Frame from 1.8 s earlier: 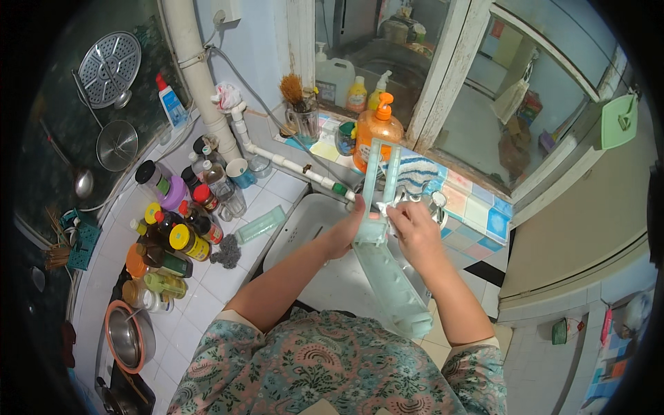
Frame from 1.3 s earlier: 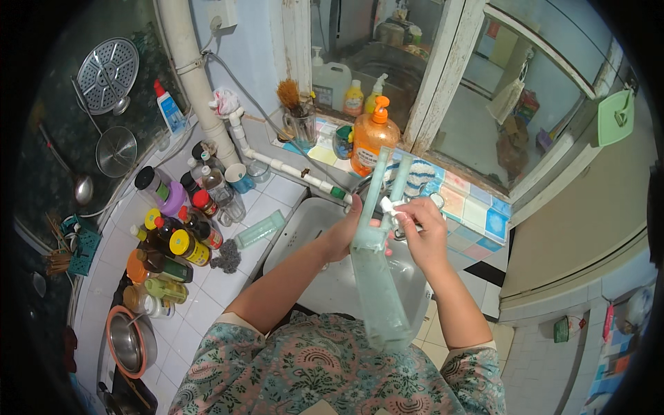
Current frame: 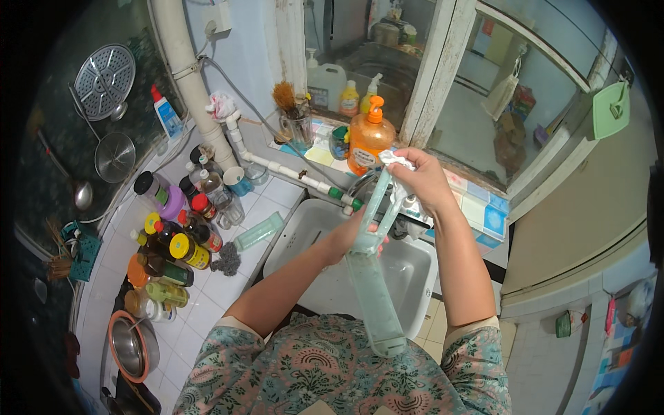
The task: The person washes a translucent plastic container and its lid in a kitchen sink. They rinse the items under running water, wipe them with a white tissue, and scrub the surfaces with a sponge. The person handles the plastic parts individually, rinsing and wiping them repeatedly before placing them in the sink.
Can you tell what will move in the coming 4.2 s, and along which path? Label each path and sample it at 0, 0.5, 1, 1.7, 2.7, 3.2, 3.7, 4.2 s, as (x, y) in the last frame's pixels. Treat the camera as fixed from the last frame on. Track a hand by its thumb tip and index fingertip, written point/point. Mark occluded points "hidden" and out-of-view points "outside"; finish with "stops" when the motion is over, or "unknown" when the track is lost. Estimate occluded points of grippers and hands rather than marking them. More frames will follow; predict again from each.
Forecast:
translucent green hinged plastic container: (365, 270) (350, 265) (353, 273) (338, 274) (332, 266) (334, 268) (334, 262) (343, 266)
crumpled white tissue: (395, 163) (407, 174) (393, 191) (390, 211) (398, 185) (395, 188) (413, 201) (383, 180)
left hand: (375, 218)/(384, 222) (377, 222)/(382, 212) (378, 232)/(381, 213) (362, 240)/(361, 224) (358, 233)/(361, 215) (358, 233)/(359, 214) (351, 228)/(351, 210) (366, 235)/(365, 219)
right hand: (390, 168)/(389, 159) (413, 154)/(398, 152) (393, 172)/(392, 164) (392, 191)/(393, 186) (401, 186)/(394, 176) (390, 191)/(388, 174) (420, 190)/(411, 180) (381, 185)/(383, 161)

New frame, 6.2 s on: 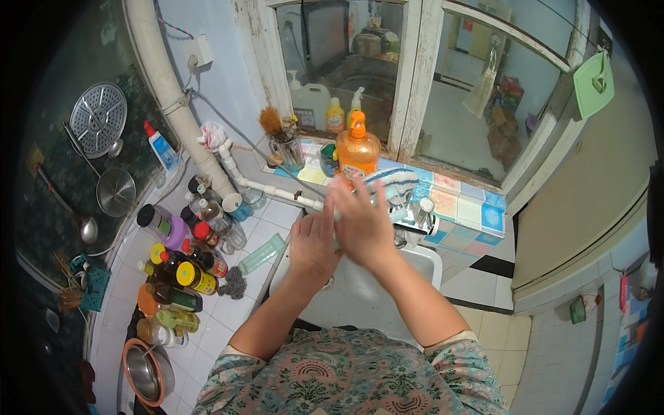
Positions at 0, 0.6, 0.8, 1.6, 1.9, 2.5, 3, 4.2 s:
translucent green hinged plastic container: hidden (367, 235) (365, 231) (354, 232) (344, 239) (345, 242) (346, 244) (377, 229)
crumpled white tissue: hidden (374, 261) (397, 226) (396, 216) (383, 217) (387, 225) (389, 228) (430, 231)
left hand: (341, 248)/(329, 201) (367, 262)/(354, 203) (369, 261)/(352, 203) (361, 253)/(355, 204) (358, 257)/(356, 208) (359, 258)/(358, 211) (359, 261)/(358, 214) (329, 219)/(332, 204)
right hand: (345, 215)/(346, 186) (379, 213)/(368, 214) (404, 202)/(381, 190) (390, 213)/(380, 194) (379, 217)/(373, 195) (381, 224)/(377, 201) (381, 226)/(379, 203) (428, 220)/(427, 201)

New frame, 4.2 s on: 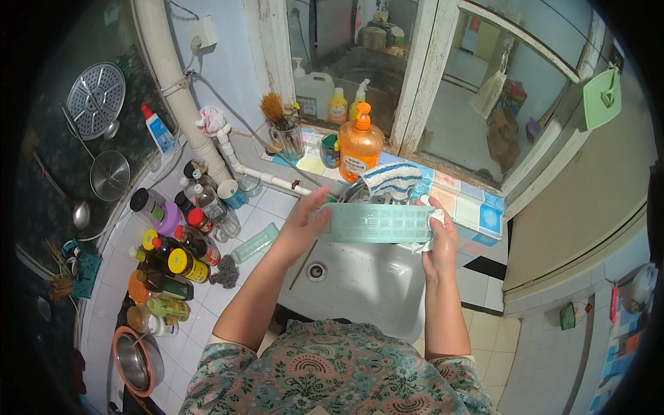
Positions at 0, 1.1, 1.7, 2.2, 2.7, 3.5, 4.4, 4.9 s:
translucent green hinged plastic container: (378, 223) (399, 234) (383, 238) (397, 243) (378, 236) (363, 265) (343, 274) (353, 280)
crumpled white tissue: (431, 228) (341, 248) (433, 254) (444, 242) (441, 229) (394, 292) (372, 304) (371, 284)
left hand: (329, 211)/(332, 196) (330, 226)/(345, 222) (326, 220)/(337, 220) (343, 242)/(352, 245) (340, 222)/(342, 218) (336, 300)/(355, 295) (309, 258)/(314, 260) (321, 284)/(330, 274)
right hand: (429, 218)/(428, 198) (352, 250)/(347, 215) (448, 224)/(423, 207) (460, 225)/(444, 205) (441, 227)/(429, 217) (383, 263)/(377, 267) (359, 284)/(370, 271) (367, 282)/(376, 281)

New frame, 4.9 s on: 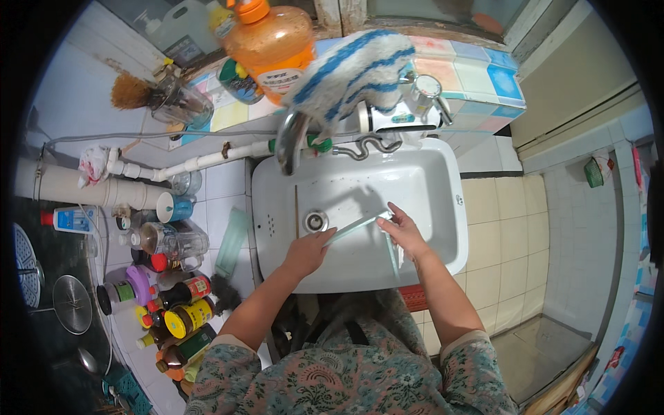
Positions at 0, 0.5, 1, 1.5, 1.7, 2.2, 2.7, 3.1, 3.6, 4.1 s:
translucent green hinged plastic container: (363, 223) (359, 191) (362, 188) (365, 194) (358, 200) (356, 195) (359, 202) (368, 209) (375, 201) (364, 207)
left hand: (328, 247)/(332, 230) (339, 223)/(338, 214) (339, 219)/(339, 209) (340, 220)/(340, 213) (337, 222)/(336, 216) (339, 224)/(336, 217) (345, 229)/(341, 226) (353, 232)/(347, 221) (344, 220)/(350, 214) (339, 218)/(344, 215)
right hand: (381, 220)/(390, 208) (436, 252)/(434, 248) (430, 257)/(429, 251) stops

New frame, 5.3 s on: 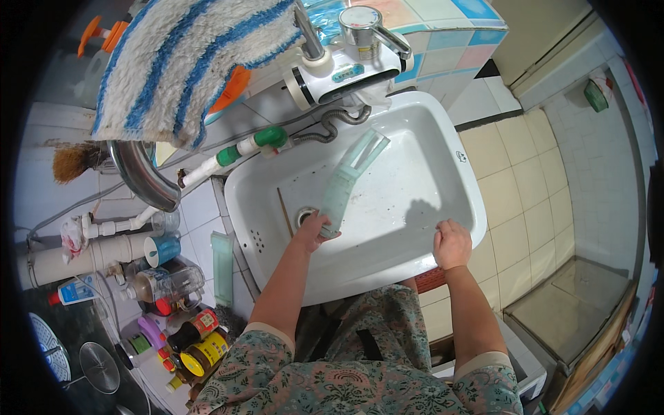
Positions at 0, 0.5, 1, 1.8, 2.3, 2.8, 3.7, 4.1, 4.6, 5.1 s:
translucent green hinged plastic container: (341, 185) (354, 199) (352, 190) (323, 182) (297, 216) (275, 239) (251, 284) (254, 295) (265, 261) (266, 259)
crumpled white tissue: hidden hidden hidden hidden hidden hidden (321, 198) (293, 194) (292, 207) (323, 175)
left hand: (330, 220)/(330, 210) (339, 236)/(345, 218) (348, 230)/(346, 211) (322, 225)/(313, 210) (304, 252)/(296, 234) (248, 297)/(253, 270) (222, 324)/(231, 295) (242, 333)/(256, 309) (234, 314)/(250, 291) (251, 307)/(266, 283)
right hand: (440, 232)/(440, 229) (441, 232)/(441, 230) (441, 232)/(440, 229) (441, 232)/(440, 230) (436, 187)/(432, 185) (396, 52)/(410, 54) (316, 210)/(312, 191) (293, 193)/(288, 188) (298, 221)/(287, 182) (319, 172)/(319, 168)

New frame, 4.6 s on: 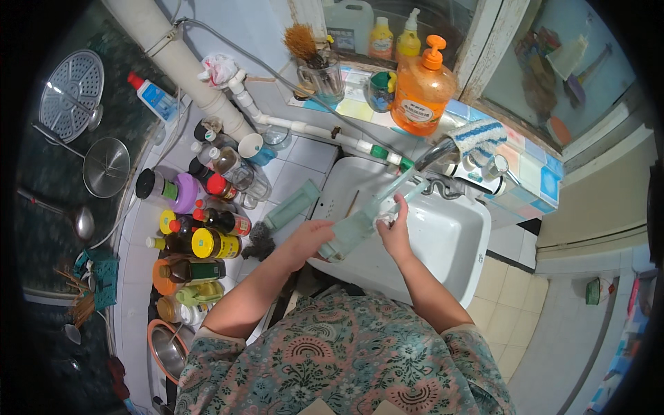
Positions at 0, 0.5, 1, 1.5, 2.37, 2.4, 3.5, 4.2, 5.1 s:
translucent green hinged plastic container: (359, 223) (377, 222) (371, 217) (367, 206) (369, 208) (371, 207) (383, 206) (429, 208) (415, 211)
crumpled white tissue: (388, 210) (416, 208) (398, 189) (414, 205) (390, 215) (395, 217) (387, 224) (425, 227) (415, 237)
left hand: (332, 234)/(344, 231) (347, 238)/(358, 234) (347, 240)/(356, 224) (337, 228)/(344, 212) (341, 232)/(344, 211) (341, 232)/(345, 211) (352, 232)/(350, 207) (383, 189)/(388, 190) (382, 207)/(381, 197)
right hand: (383, 220)/(399, 195) (417, 205)/(415, 203) (390, 210)/(392, 188) (401, 204)/(406, 197) (392, 216)/(387, 204) (397, 217)/(393, 205) (388, 199)/(385, 197) (439, 211)/(437, 206) (419, 224)/(416, 225)

